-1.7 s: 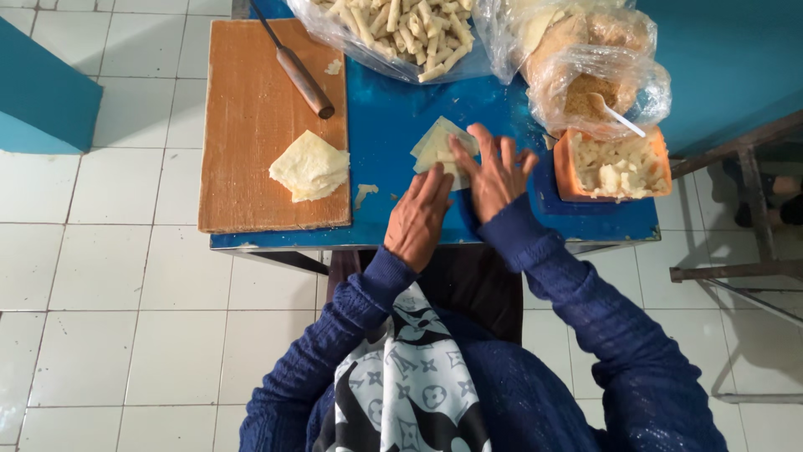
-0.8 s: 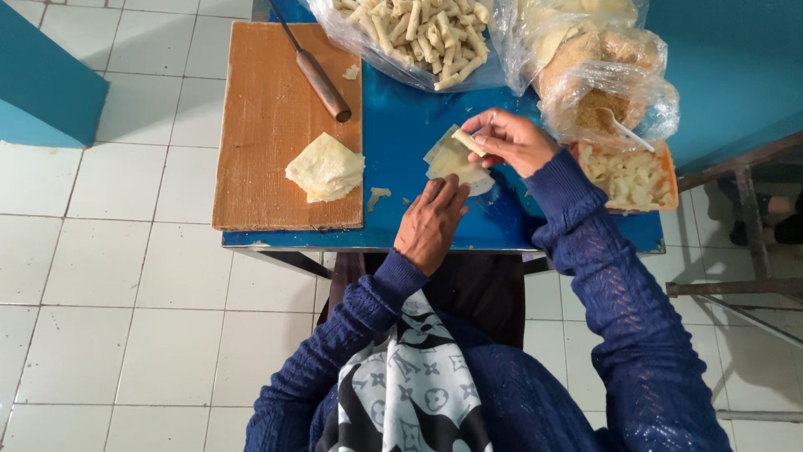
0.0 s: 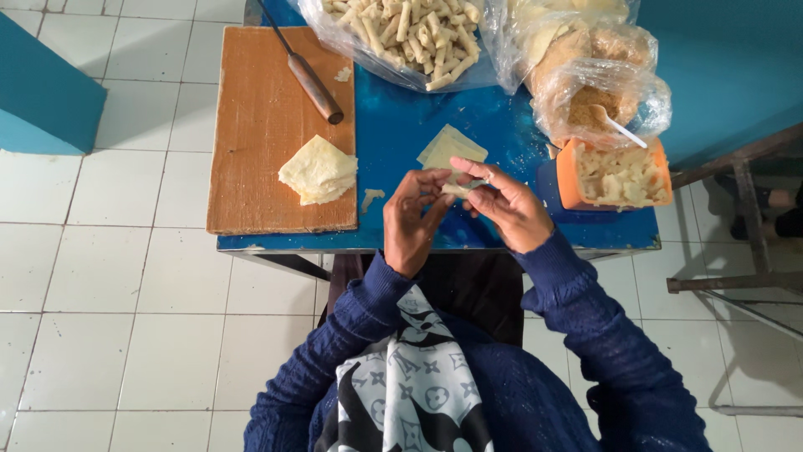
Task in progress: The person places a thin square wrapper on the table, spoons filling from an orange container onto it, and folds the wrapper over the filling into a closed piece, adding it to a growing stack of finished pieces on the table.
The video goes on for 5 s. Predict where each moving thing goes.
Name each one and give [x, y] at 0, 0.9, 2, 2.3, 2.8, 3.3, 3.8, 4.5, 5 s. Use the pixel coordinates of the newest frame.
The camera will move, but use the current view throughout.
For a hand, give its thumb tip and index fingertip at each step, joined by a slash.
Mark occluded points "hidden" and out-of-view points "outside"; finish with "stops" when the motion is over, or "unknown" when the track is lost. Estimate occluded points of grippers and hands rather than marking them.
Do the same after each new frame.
white plastic spoon: [619, 127] [619, 127] [619, 127] [619, 127] [619, 127] [619, 127] [592, 139] [599, 142] [460, 196]
thin pastry wrapper: [458, 190] [462, 216] [464, 210] [467, 213] [441, 122] hidden hidden hidden hidden
left hand: [456, 198]/[450, 173] [457, 218]/[460, 209] [462, 216]/[460, 201] [460, 218]/[455, 209] [416, 217]/[401, 199] [411, 217]/[410, 218] [420, 214]/[404, 204] [416, 208]/[407, 187] [416, 207]/[410, 191]
right hand: [470, 195]/[457, 166] [490, 245]/[444, 177] [470, 229]/[474, 202] [469, 220]/[482, 201] [452, 123]/[454, 101] [585, 90]/[588, 96] [604, 140]/[604, 147] [614, 146]/[618, 142] [482, 193]/[480, 192]

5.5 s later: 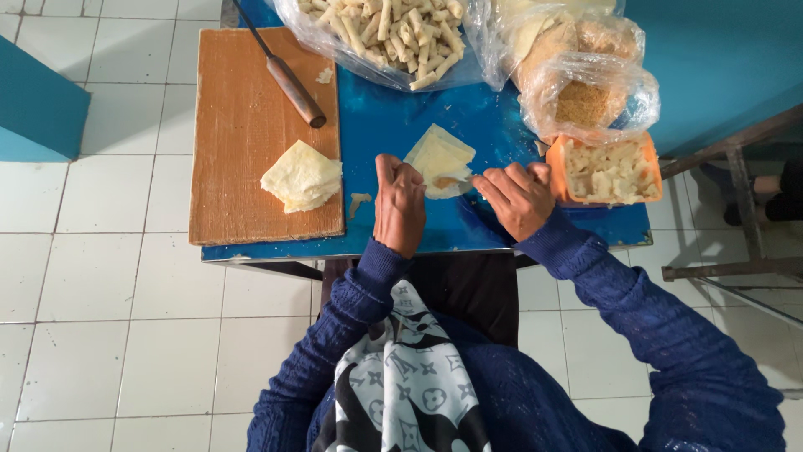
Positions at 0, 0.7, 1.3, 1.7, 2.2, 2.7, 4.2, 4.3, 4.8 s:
white plastic spoon: [457, 182] [590, 106] stops
thin pastry wrapper: [439, 158] [439, 158] [438, 155] [430, 155] [427, 151] [429, 150] [417, 159] [415, 152] [424, 143]
left hand: [418, 184]/[415, 181] [421, 180]/[418, 169] [428, 183]/[425, 159] [436, 198]/[424, 168] [429, 187]/[426, 173] [424, 170]/[425, 171] [413, 186]/[415, 180] [411, 189]/[412, 185] [424, 167]/[422, 160]
right hand: [484, 184]/[476, 176] [536, 142]/[527, 144] [463, 177]/[463, 166] [456, 188]/[448, 166] [442, 161]/[444, 159] [439, 177]/[437, 172] [430, 178]/[429, 170] [427, 172]/[426, 168] [434, 163]/[434, 156]

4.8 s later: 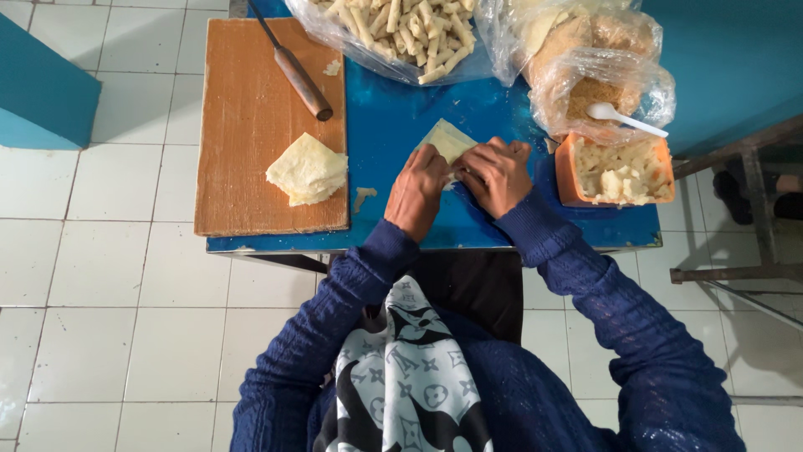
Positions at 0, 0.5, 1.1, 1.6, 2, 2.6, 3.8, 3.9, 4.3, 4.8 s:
white plastic spoon: [621, 118] [621, 118] [621, 118] [621, 118] [621, 118] [621, 118] [672, 40] [661, 41] [660, 50] [678, 16]
thin pastry wrapper: [448, 149] [449, 145] [443, 141] [455, 90] [483, 54] hidden hidden hidden hidden hidden
thin pastry wrapper: hidden hidden hidden hidden hidden [514, 39] [550, 53] [536, 58] [521, 67] [515, 54]
small stack of square wrappers: [447, 142] [447, 142] [447, 142] [447, 142] [447, 142] [447, 142] [520, 96] [511, 95] [513, 84] [538, 21]
left hand: [446, 178]/[445, 170] [447, 161]/[440, 158] [433, 179]/[437, 159] [456, 143]/[460, 123] [477, 125]/[481, 102] [485, 61]/[474, 38] [519, 52]/[520, 7] [497, 68]/[498, 24] [485, 82]/[483, 46] [484, 99]/[474, 40]
right hand: [457, 174]/[459, 166] [453, 163]/[455, 159] [456, 152]/[455, 142] [488, 95]/[454, 63] [478, 56]/[479, 7] outside outside outside outside outside

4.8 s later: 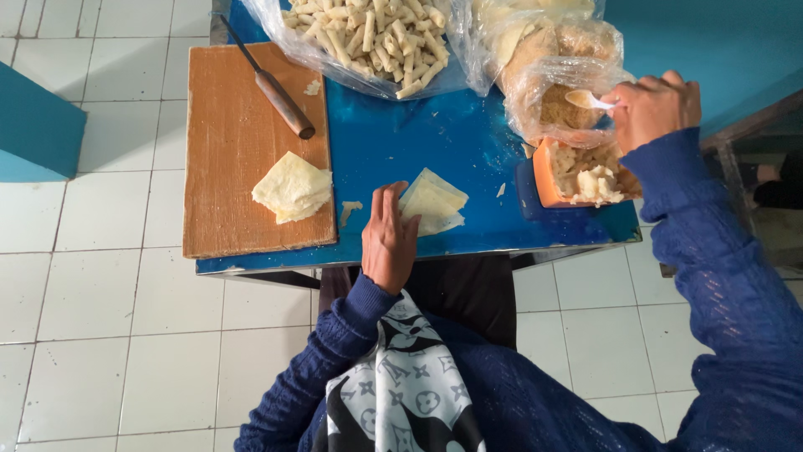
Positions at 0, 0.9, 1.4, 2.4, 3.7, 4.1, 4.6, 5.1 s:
white plastic spoon: [593, 102] [572, 114] [557, 119] [437, 213] [589, 123] stops
left hand: [415, 216]/[402, 182] [409, 220]/[394, 187] [406, 223]/[392, 193] [409, 220]/[401, 195] [431, 234]/[422, 200] [429, 228]/[426, 202] [428, 219]/[428, 210] [429, 216]/[425, 209]
right hand: [616, 103]/[613, 107] [591, 110]/[587, 112] [580, 127]/[574, 118] [472, 222]/[454, 213] [464, 215]/[463, 209] [452, 228]/[448, 201] [449, 207]/[443, 203] [442, 215]/[441, 208]

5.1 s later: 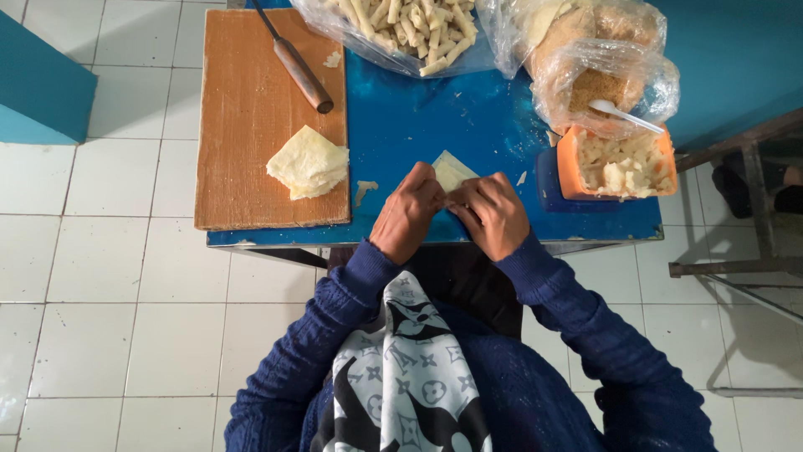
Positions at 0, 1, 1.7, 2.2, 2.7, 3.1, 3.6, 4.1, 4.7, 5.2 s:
white plastic spoon: [620, 113] [620, 113] [620, 113] [620, 113] [620, 113] [620, 113] [624, 106] [608, 102] [596, 108] [469, 180]
thin pastry wrapper: [452, 182] [452, 182] [447, 169] [453, 163] hidden hidden hidden hidden hidden hidden
left hand: [442, 203]/[438, 197] [436, 192]/[438, 186] [440, 221]/[448, 193] [447, 224]/[458, 193] [442, 225]/[460, 190] [447, 213]/[456, 186] [435, 192]/[422, 177] [426, 193]/[423, 173] [426, 198]/[419, 175] [432, 202]/[420, 187]
right hand: [455, 203]/[455, 196] [460, 200]/[457, 189] [477, 172]/[446, 140] [457, 167]/[453, 125] [476, 22]/[457, 11] [621, 38]/[608, 38] [644, 102]/[647, 114] [619, 93]/[617, 105] [622, 114]/[611, 110] [494, 181]/[493, 180]

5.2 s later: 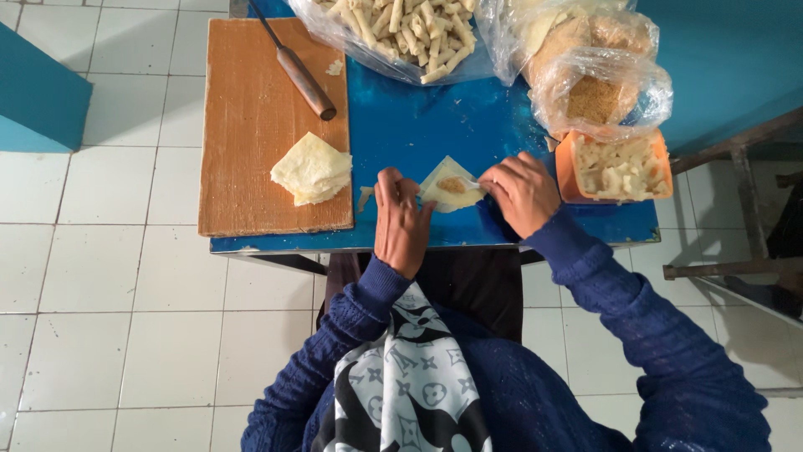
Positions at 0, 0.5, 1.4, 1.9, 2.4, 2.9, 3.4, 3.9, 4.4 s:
white plastic spoon: [464, 185] [457, 196] [604, 119] stops
left hand: [428, 206]/[416, 191] [428, 203]/[420, 200] [446, 203]/[433, 190] [447, 217]/[441, 187] [449, 218]/[443, 189] [440, 200]/[441, 193] [438, 192]/[441, 189] [448, 200]/[444, 191] [445, 192]/[442, 185]
right hand: [487, 184]/[486, 183] [489, 207]/[482, 202] [525, 166]/[522, 165] [475, 200]/[478, 187] [473, 202]/[461, 187] [466, 189]/[466, 184] [460, 199]/[459, 189] stops

